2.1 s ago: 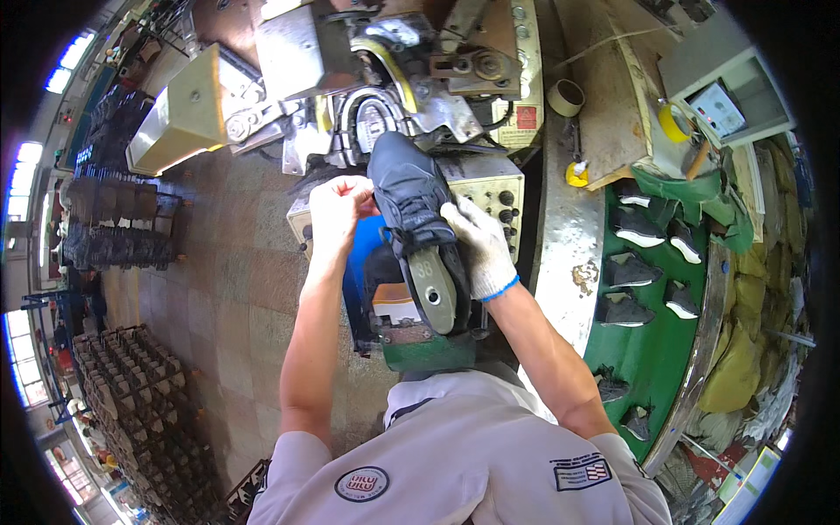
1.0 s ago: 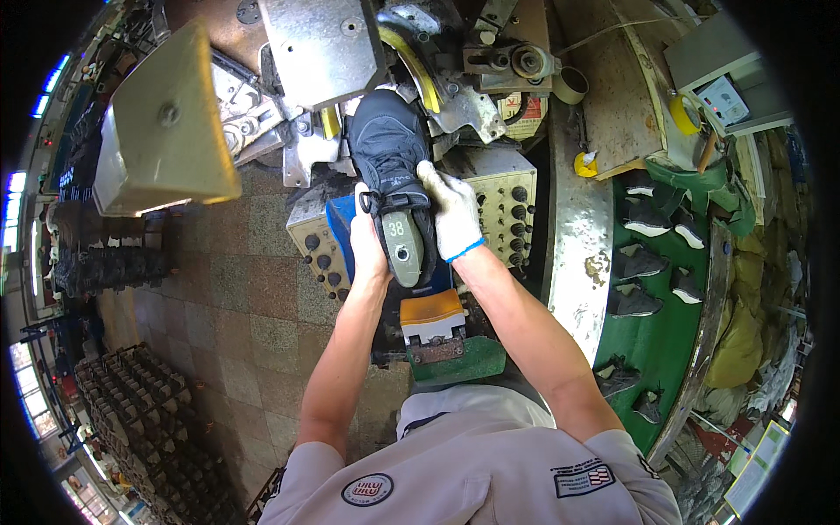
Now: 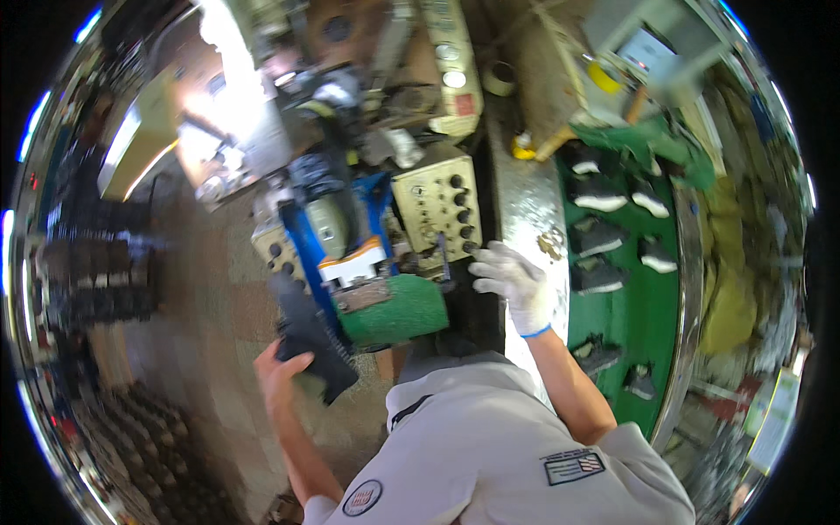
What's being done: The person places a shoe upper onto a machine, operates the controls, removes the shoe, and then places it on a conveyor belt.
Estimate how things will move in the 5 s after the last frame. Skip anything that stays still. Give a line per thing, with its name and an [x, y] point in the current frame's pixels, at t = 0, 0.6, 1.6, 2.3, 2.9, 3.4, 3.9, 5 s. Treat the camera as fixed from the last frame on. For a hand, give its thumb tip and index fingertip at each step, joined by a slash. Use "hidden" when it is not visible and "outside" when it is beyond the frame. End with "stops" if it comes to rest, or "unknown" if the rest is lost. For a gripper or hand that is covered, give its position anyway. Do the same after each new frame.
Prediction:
black shoe on a last: [312, 339] [605, 349] [597, 366] stops
black shoe on a last: [322, 197] [322, 197] [322, 197] [322, 197] [322, 197] [322, 197] [361, 345] [585, 312]
black shoe on a last: [639, 382] [639, 382] [660, 365] [431, 235] [318, 178] [320, 186] stops
left hand: [307, 357]/[299, 338] [298, 215]/[285, 212] [247, 272]/[239, 277] [381, 195]/[383, 200] [287, 172]/[280, 162] [291, 187]/[314, 186] [372, 314]/[365, 308] [290, 236]/[285, 224]
right hand: [509, 260]/[496, 245] [638, 323]/[623, 319] [653, 390]/[648, 366] [460, 221]/[442, 209] [343, 160]/[341, 150] [344, 165]/[338, 167] [490, 210]/[466, 202] [597, 297]/[585, 288]

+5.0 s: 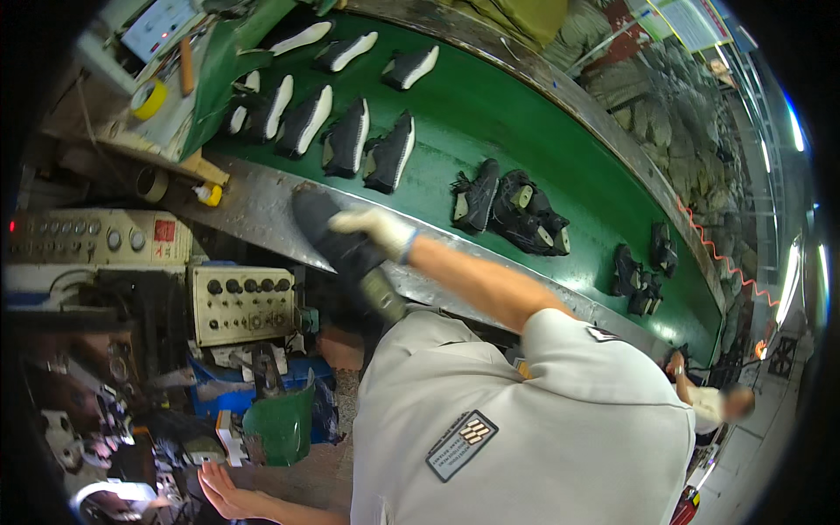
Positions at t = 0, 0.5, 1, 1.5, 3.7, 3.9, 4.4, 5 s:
black shoe on a last: [344, 249] [527, 151] stops
black shoe on a last: [184, 433] [189, 443] [194, 452] hidden hidden hidden [276, 477] [362, 212]
black shoe on a last: [388, 152] [388, 152] [387, 162] [227, 348] [190, 419] stops
left hand: [202, 477]/[199, 468] [188, 453]/[198, 459] [222, 459]/[219, 468] [185, 383]/[187, 372] [298, 390]/[283, 390] [300, 386]/[288, 387] [295, 483]/[279, 499] [195, 440]/[188, 458]
right hand: [338, 222]/[329, 224] [451, 146]/[462, 141] [385, 165]/[385, 166] [240, 335]/[237, 341] [235, 263]/[234, 278] [252, 283]/[257, 282] [230, 411]/[225, 388] [320, 191]/[333, 192]

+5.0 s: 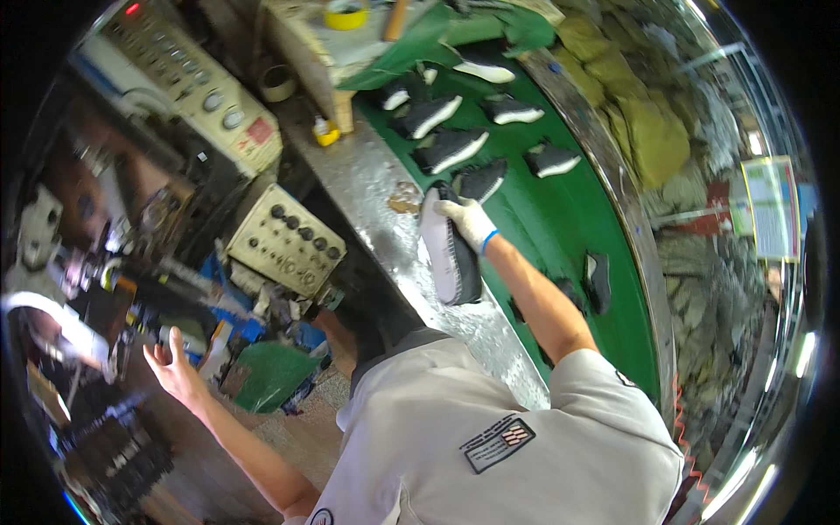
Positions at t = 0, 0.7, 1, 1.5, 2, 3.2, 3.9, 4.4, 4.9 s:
black shoe on a last: [450, 244] [528, 258] stops
black shoe on a last: [179, 311] [179, 311] [179, 311] [179, 311] hidden hidden [235, 392] [369, 265] [510, 245]
black shoe on a last: [480, 181] [473, 193] [389, 235] [214, 314] [171, 300] [197, 278] [197, 278] hidden hidden
left hand: [172, 333]/[150, 342] [181, 389]/[172, 383] [228, 289]/[225, 278] [170, 317]/[170, 317] [150, 322]/[158, 309] [199, 334]/[200, 325] [243, 396]/[226, 396] [168, 368]/[167, 363] [171, 324]/[175, 354]
right hand: [437, 206]/[440, 213] [471, 192]/[470, 194] [418, 221]/[374, 231] [206, 290]/[202, 287] [162, 279]/[163, 278] [222, 241]/[217, 250] [299, 273]/[297, 263] [364, 229]/[357, 223] [527, 197]/[546, 206]

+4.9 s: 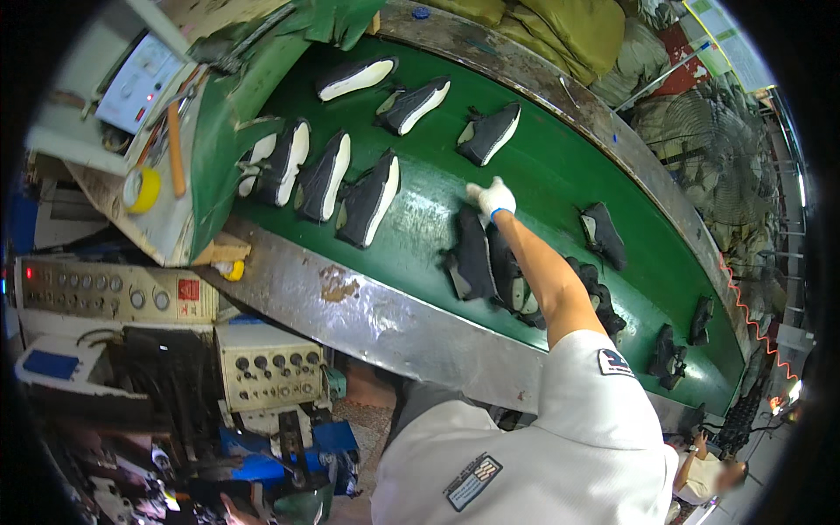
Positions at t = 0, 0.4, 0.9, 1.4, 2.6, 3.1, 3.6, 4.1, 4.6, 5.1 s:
black shoe on a last: hidden hidden hidden hidden hidden hidden [310, 447] [307, 490] [295, 417] [549, 278]
black shoe on a last: [488, 134] [497, 132] [350, 318] [239, 490] [206, 492] [208, 490] stops
left hand: [225, 485]/[241, 502] [232, 480]/[243, 494] [227, 452]/[221, 443] [223, 478]/[227, 475] [211, 490]/[214, 473] [216, 486]/[217, 473] [309, 458]/[306, 467] [300, 500]/[291, 501] outside [207, 473]/[222, 485]
right hand: [470, 187]/[499, 179] [483, 134]/[496, 142] [382, 292]/[357, 301] [237, 466]/[231, 451] [200, 466]/[205, 463] [202, 460]/[209, 458] [278, 403]/[283, 389] [268, 429]/[265, 420] [275, 438]/[274, 437] [529, 241]/[544, 241]

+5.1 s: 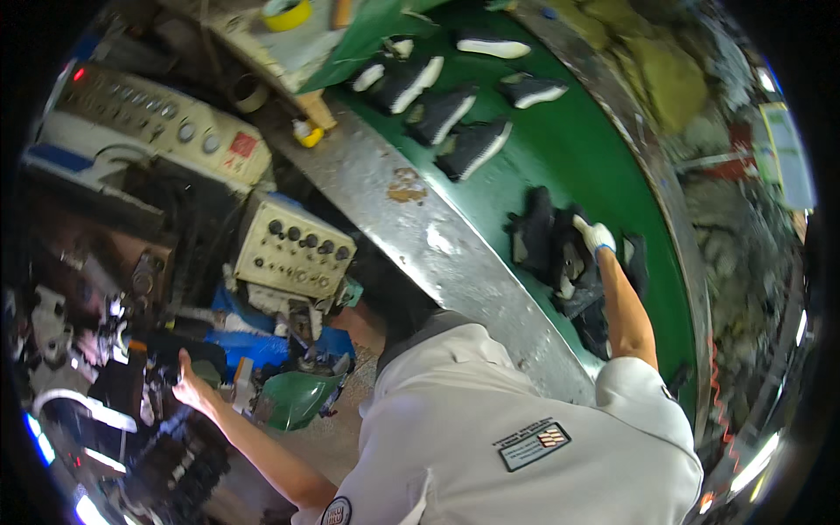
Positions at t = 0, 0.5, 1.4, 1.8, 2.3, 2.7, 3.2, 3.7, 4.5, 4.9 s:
black shoe on a last: [184, 361] [211, 377] hidden hidden hidden hidden hidden [328, 370] [259, 372] [357, 292]
black shoe on a last: [472, 148] [461, 149] [220, 374] [183, 376] [182, 365] [186, 360] [196, 359] stops
left hand: [182, 352]/[193, 371] [237, 395]/[213, 391] [204, 379]/[198, 368] [178, 384]/[170, 378] [180, 377]/[189, 359] [189, 371]/[194, 355] [229, 367]/[229, 352] [306, 362]/[295, 363] [249, 451]/[227, 441] [296, 303]/[300, 276]
right hand: [571, 213]/[579, 221] [465, 138]/[467, 144] [215, 346]/[214, 336] [176, 349]/[177, 340] [176, 337]/[179, 341] [180, 332]/[183, 337] [221, 276]/[220, 292] [314, 267]/[316, 262] [212, 400]/[198, 384] [333, 270]/[309, 270]

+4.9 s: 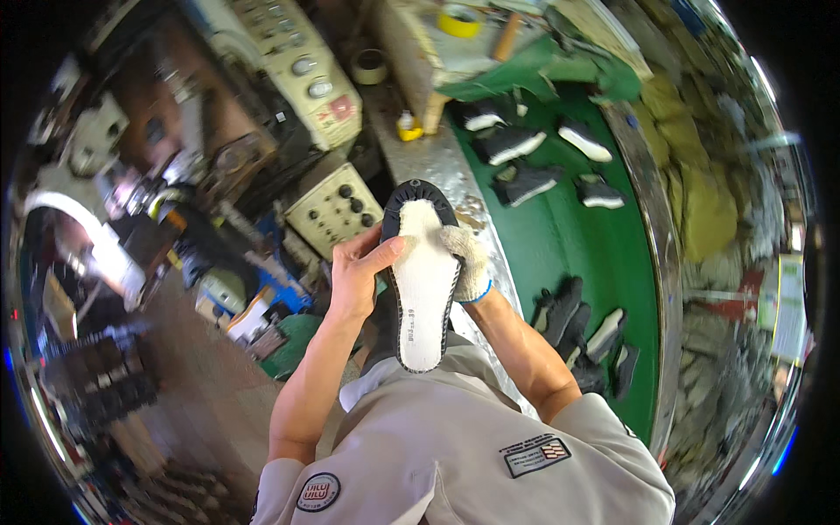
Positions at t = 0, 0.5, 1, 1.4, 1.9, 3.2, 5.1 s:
black shoe on a last: [421, 273] [549, 271] stops
black shoe on a last: [210, 262] [210, 262] [210, 262] hidden hidden hidden [583, 290]
black shoe on a last: [526, 182] [526, 182] [508, 195] [327, 266] [214, 267] [222, 251] hidden
left hand: [400, 243]/[403, 227] [376, 284]/[370, 278] [354, 298]/[349, 296] [274, 238]/[285, 230] [189, 264]/[186, 255] [207, 262]/[231, 251] [197, 268]/[187, 300]
right hand: [446, 233]/[415, 225] [534, 212]/[549, 223] [514, 202]/[505, 197] [356, 247]/[339, 246] [221, 244]/[219, 236] [233, 223]/[232, 234] [588, 260]/[596, 268]

